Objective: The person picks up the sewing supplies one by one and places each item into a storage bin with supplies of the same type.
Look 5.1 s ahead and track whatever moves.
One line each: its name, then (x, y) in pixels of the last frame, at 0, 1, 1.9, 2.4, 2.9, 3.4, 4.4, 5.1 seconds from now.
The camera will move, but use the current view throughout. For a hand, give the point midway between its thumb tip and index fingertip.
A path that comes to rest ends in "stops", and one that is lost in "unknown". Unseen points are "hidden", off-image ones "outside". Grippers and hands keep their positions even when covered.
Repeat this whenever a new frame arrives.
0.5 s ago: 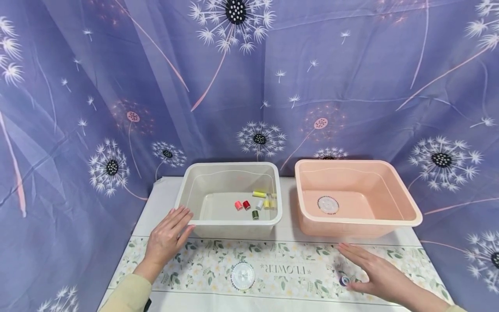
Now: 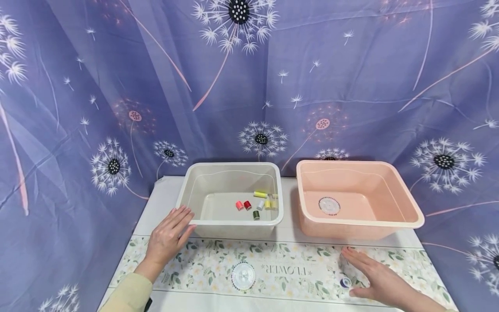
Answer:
dark blue thread spool: (345, 283) (345, 283) (345, 281) (341, 284) (331, 286) (319, 280) (305, 259) (300, 249)
right hand: (346, 273) (345, 277) (340, 279) (337, 285) (327, 287) (316, 278) (303, 257) (299, 249)

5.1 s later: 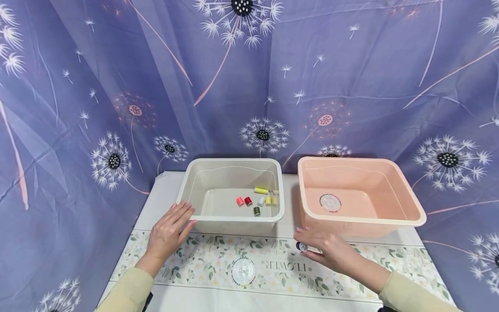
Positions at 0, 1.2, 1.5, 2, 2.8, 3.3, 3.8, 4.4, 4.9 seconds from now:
dark blue thread spool: (301, 246) (288, 208) (279, 203) (263, 198) (241, 193) (235, 190) (235, 190) (206, 200) (206, 200)
right hand: (300, 246) (287, 208) (278, 203) (262, 199) (240, 194) (235, 192) (234, 192) (235, 189) (242, 189)

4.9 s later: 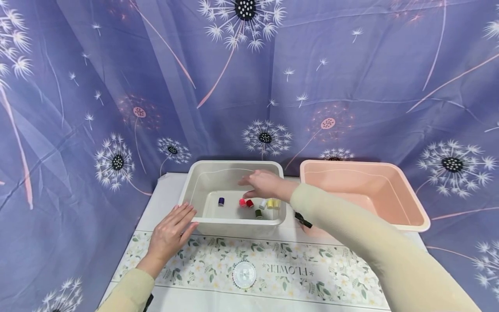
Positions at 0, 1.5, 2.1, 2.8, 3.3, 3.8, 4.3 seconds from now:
right hand: (244, 191) (288, 197) (303, 204) (326, 210) (340, 215) (355, 218) (363, 220)

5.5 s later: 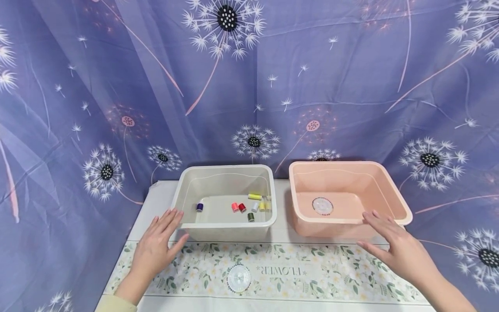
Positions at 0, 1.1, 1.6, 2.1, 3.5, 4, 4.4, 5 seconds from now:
left hand: (187, 223) (211, 243) (229, 262) (235, 272) (239, 277) (243, 276) stops

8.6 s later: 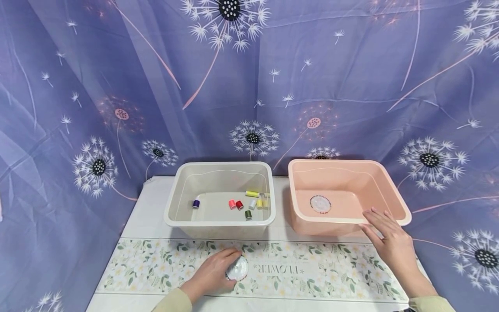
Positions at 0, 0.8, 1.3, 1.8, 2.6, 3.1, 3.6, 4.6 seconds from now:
round white wheel of sewing pins: (236, 268) (241, 269) (246, 270) (256, 268) (274, 258) (282, 242) (290, 227) (309, 209)
left hand: (243, 268) (246, 267) (251, 268) (262, 266) (280, 257) (287, 242) (295, 227) (313, 209)

